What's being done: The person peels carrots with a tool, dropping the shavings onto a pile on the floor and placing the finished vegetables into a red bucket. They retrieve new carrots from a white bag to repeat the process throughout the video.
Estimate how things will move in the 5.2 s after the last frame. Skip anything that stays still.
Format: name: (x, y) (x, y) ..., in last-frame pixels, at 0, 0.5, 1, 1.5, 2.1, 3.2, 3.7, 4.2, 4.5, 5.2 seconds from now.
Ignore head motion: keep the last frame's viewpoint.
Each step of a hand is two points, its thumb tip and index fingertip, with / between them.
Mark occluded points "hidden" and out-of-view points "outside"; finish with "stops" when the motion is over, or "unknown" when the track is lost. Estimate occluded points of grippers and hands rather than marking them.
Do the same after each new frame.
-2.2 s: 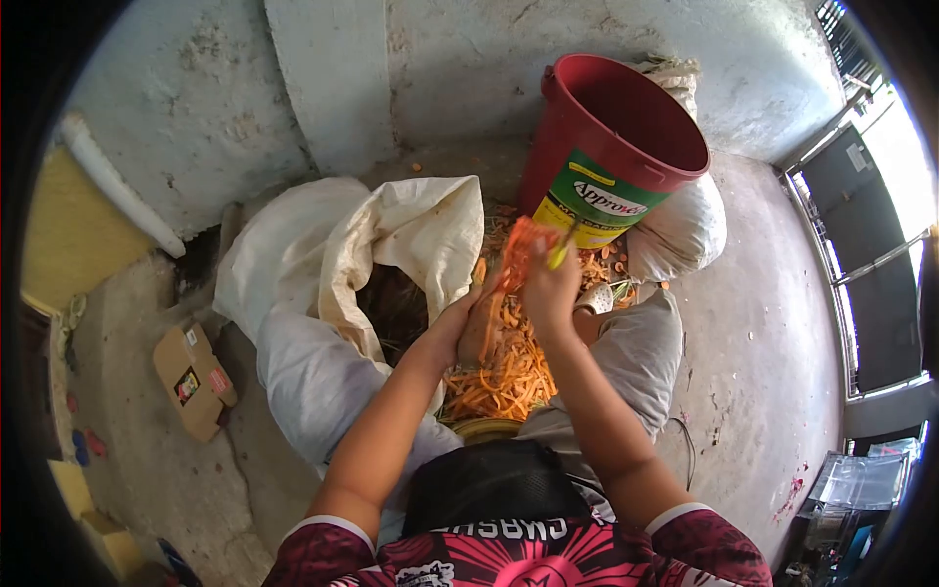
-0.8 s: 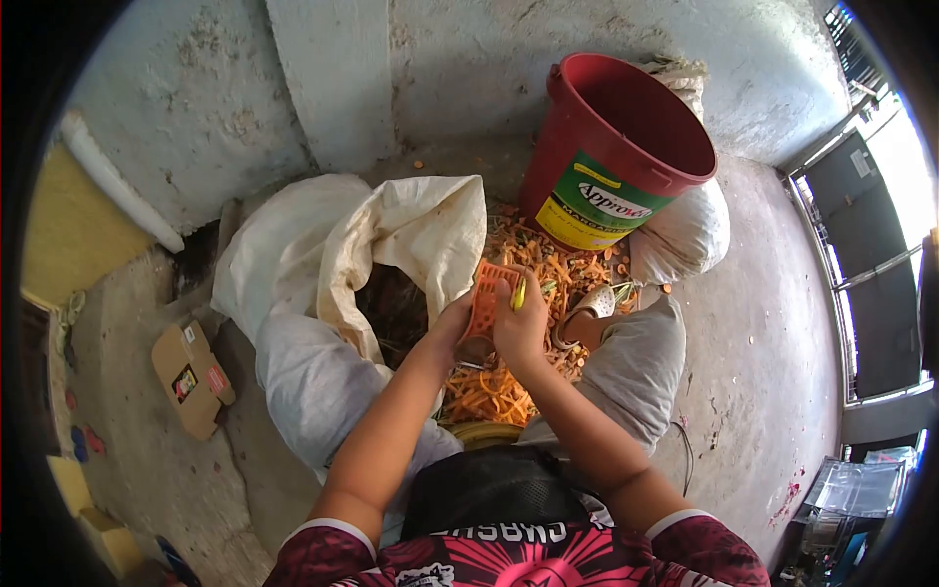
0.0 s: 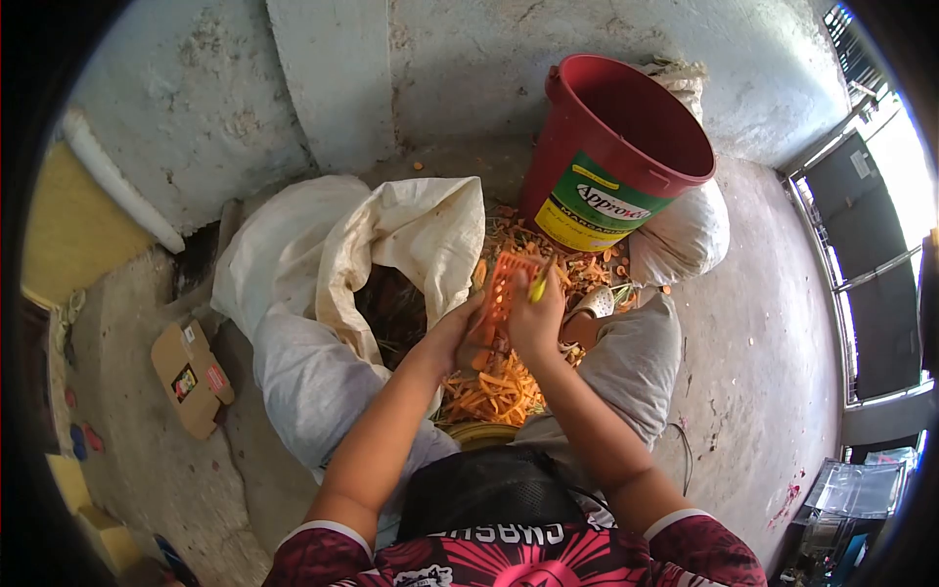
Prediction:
large carrot: (481, 338) (495, 329) (481, 330) (475, 312) (504, 331) (504, 325) (489, 320) (506, 332) (492, 321) (489, 326)
orange plastic peeler-grater: (503, 293) (563, 231) (497, 296) (496, 301) (589, 220) (584, 225) (492, 301) (587, 231) (625, 253) (496, 291)
yellow-handled knife: (540, 282) (594, 221) (535, 285) (530, 288) (619, 204) (617, 218) (521, 290) (623, 227) (663, 257) (525, 280)
left hand: (484, 294)/(502, 303) (490, 307)/(511, 327) (479, 290)/(500, 300) (475, 289)/(497, 292) (496, 311)/(519, 331) (497, 306)/(514, 328) (482, 292)/(504, 301) (504, 307)/(518, 330) (492, 307)/(502, 323) (483, 297)/(506, 309)
right hand: (518, 272)/(525, 261) (581, 220)/(594, 214) (514, 273)/(520, 263) (510, 282)/(514, 272) (609, 208)/(616, 209) (607, 211)/(616, 208) (512, 280)/(523, 267) (610, 222)/(614, 222) (639, 242)/(631, 241) (515, 274)/(527, 263)

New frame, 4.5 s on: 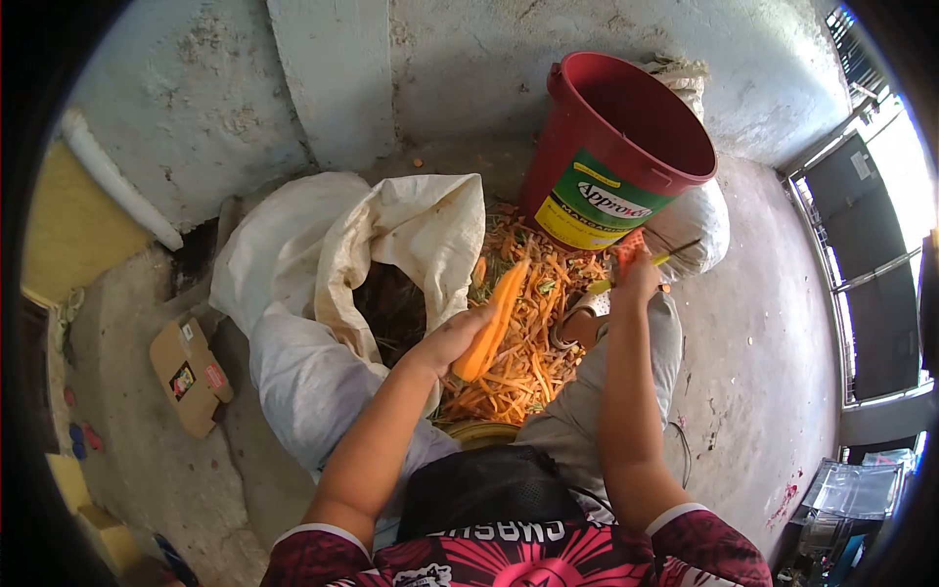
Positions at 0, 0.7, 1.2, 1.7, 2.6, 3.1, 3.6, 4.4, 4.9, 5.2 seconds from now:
large carrot: (493, 320) (490, 325) (489, 312) (490, 339) (482, 311) (514, 339) (492, 318) (508, 347) (487, 330) (507, 342)
orange plastic peeler-grater: (627, 252) (498, 290) (593, 243) (511, 290) (507, 302) (590, 225) (544, 272) (605, 245) (499, 306) (578, 255)
yellow-handled knife: (665, 257) (527, 279) (628, 242) (543, 283) (547, 290) (622, 213) (591, 262) (635, 243) (528, 298) (610, 254)
left hand: (494, 306)/(504, 322) (484, 296)/(507, 308) (481, 292)/(501, 310) (488, 305)/(512, 321) (475, 292)/(500, 299) (502, 320)/(518, 342) (485, 297)/(507, 309) (502, 322)/(518, 348) (482, 299)/(505, 306) (499, 321)/(526, 337)
right hand: (641, 242)/(633, 240) (517, 273)/(529, 262) (606, 232)/(605, 233) (527, 276)/(543, 263) (524, 282)/(526, 273) (611, 215)/(622, 212) (564, 257)/(562, 257) (621, 237)/(624, 238) (513, 292)/(519, 279) (599, 247)/(596, 246)

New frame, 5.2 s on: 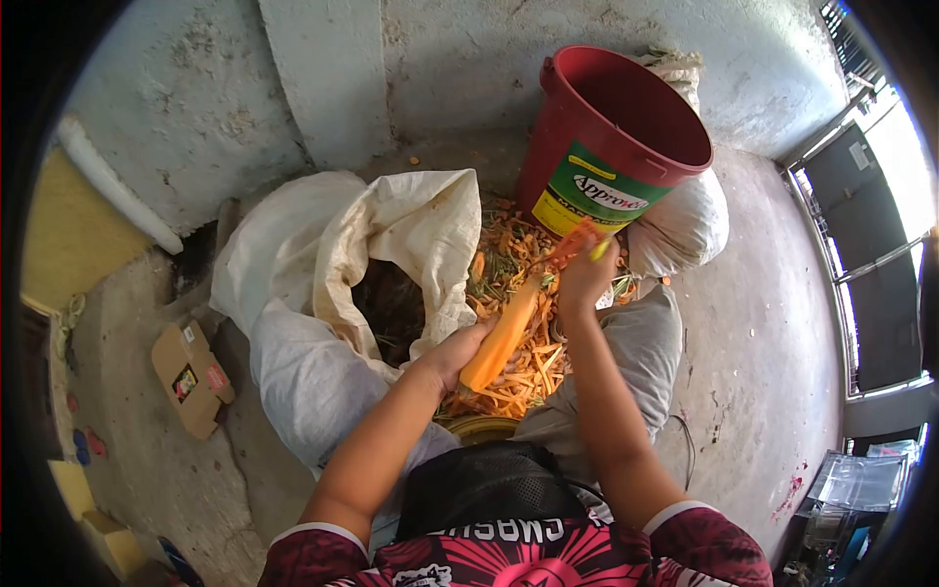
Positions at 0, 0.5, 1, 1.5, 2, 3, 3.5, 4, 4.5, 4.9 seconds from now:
large carrot: (503, 335) (499, 347) (478, 297) (485, 308) (487, 325) (501, 319) (470, 308) (473, 310) (477, 312) (484, 316)
orange plastic peeler-grater: (572, 245) (643, 240) (522, 339) (528, 349) (553, 279) (545, 303) (516, 351) (505, 351) (507, 352) (513, 354)
yellow-handled knife: (605, 244) (681, 249) (526, 302) (547, 314) (594, 283) (564, 302) (515, 309) stops
left hand: (494, 313)/(522, 329) (509, 353)/(514, 345) (479, 321)/(464, 306) (494, 323)/(479, 308) (486, 340)/(472, 323) (483, 346)/(487, 304) (466, 338)/(455, 315) (469, 336)/(457, 315) (462, 336)/(452, 316) (473, 343)/(463, 323)
right hand: (593, 237)/(591, 236) (668, 236)/(665, 233) (516, 313)/(523, 313) (525, 322)/(533, 325) (587, 268)/(591, 267) (563, 281)/(540, 273) (508, 321)/(510, 325) (502, 323)/(508, 326) (503, 329)/(506, 333) (508, 326)/(514, 330)

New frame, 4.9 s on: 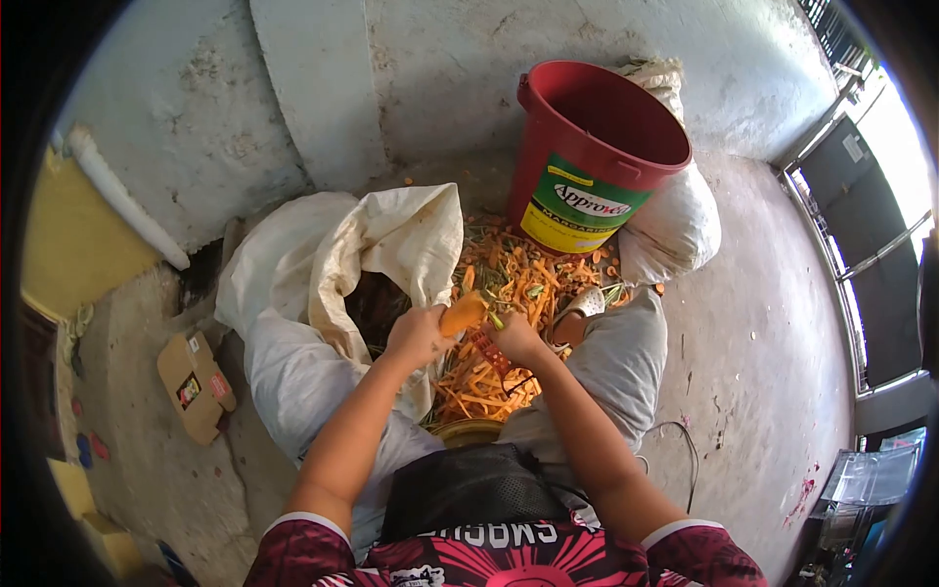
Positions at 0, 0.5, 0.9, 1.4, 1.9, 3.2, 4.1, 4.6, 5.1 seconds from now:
large carrot: (459, 316) (453, 307) (457, 313) (462, 337) (461, 348) (458, 306) (462, 310) stops
orange plastic peeler-grater: (491, 354) (487, 356) (484, 363) (495, 370) (499, 375) (499, 363) stops
left hand: (449, 341)/(440, 323) (436, 328)/(431, 312) (441, 330)/(436, 314) (460, 360)/(462, 356) (460, 369)/(462, 372) (462, 322)/(448, 307) (472, 325)/(458, 312) stops
right hand: (485, 326)/(493, 331) (480, 330)/(494, 337) (479, 348)/(481, 356) (499, 361)/(502, 355) (492, 349)/(495, 355) (488, 328)/(494, 341) stops

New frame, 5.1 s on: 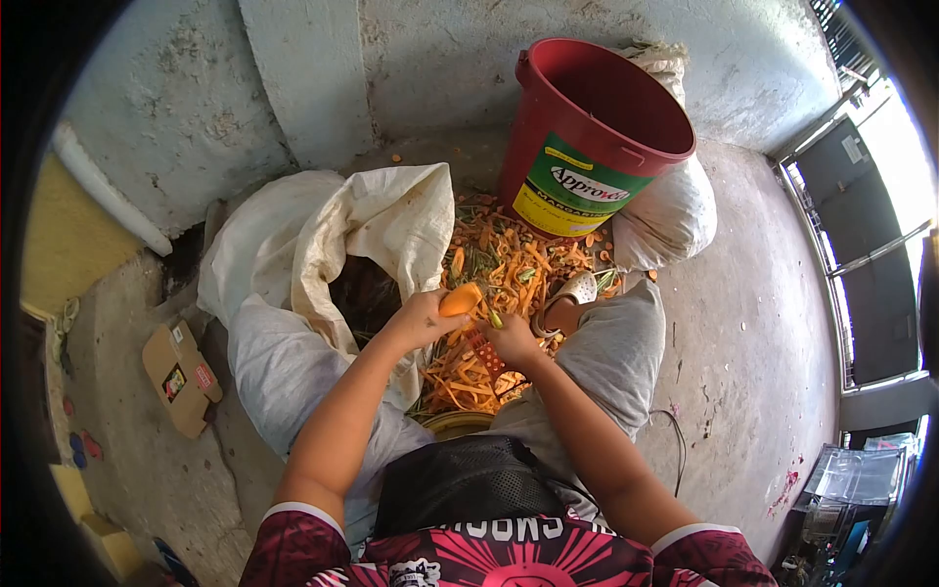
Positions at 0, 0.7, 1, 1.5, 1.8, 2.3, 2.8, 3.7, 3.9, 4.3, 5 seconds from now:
left hand: (465, 320)/(452, 307) (469, 321)/(455, 308) (474, 330)/(466, 330) (473, 341)/(468, 315) (465, 326)/(461, 291) (474, 339)/(473, 325) (469, 320)/(464, 295) (466, 304)/(450, 285) (466, 307)/(451, 288) stops

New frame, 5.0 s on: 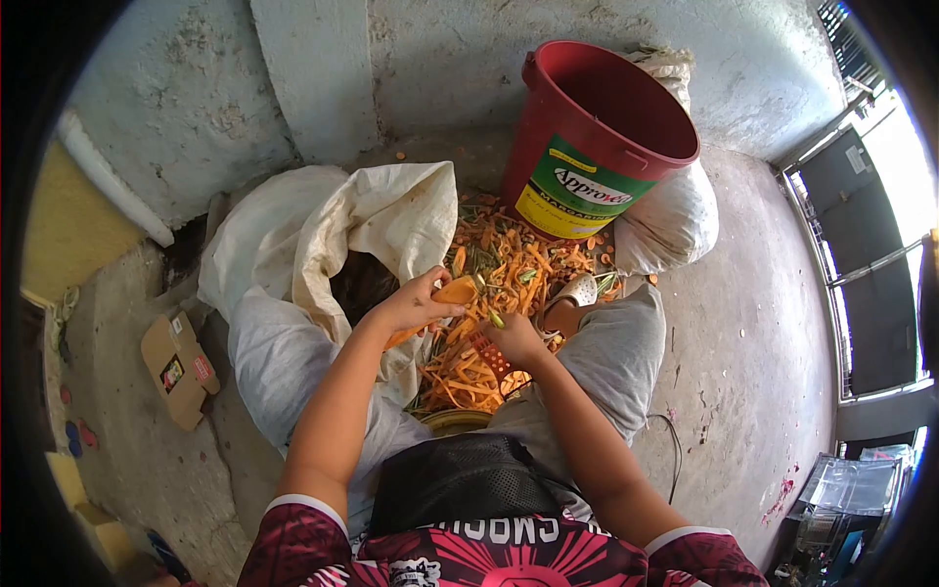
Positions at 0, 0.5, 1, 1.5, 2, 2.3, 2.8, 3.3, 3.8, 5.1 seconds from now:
large carrot: (449, 296) (449, 298) (458, 302) (458, 315) (460, 310) (460, 320) (461, 318) (460, 327) (455, 333) (444, 302)
orange plastic peeler-grater: (491, 355) (492, 356) (489, 364) (497, 371) (499, 373) (497, 372) (498, 373) (498, 377) (495, 373) (494, 356)
yellow-handled knife: (493, 314) (493, 315) (490, 321) (493, 327) (494, 329) (494, 329) (493, 331) (491, 336) (490, 334) (494, 315)
left hand: (464, 312)/(452, 289) (464, 314)/(451, 292) (461, 319)/(453, 296) (467, 334)/(462, 322) (456, 327)/(445, 306) (473, 341)/(471, 330) (462, 333)/(457, 311) (465, 348)/(459, 332) (464, 355)/(462, 338) (446, 319)/(430, 296)
right hand: (482, 327)/(491, 335) (482, 329)/(491, 336) (481, 336)/(489, 341) (481, 339)/(484, 339) (486, 342)/(485, 341) (485, 340)/(480, 336) (484, 347)/(491, 347) (484, 351)/(483, 349) (480, 349)/(479, 343) (483, 325)/(491, 333)

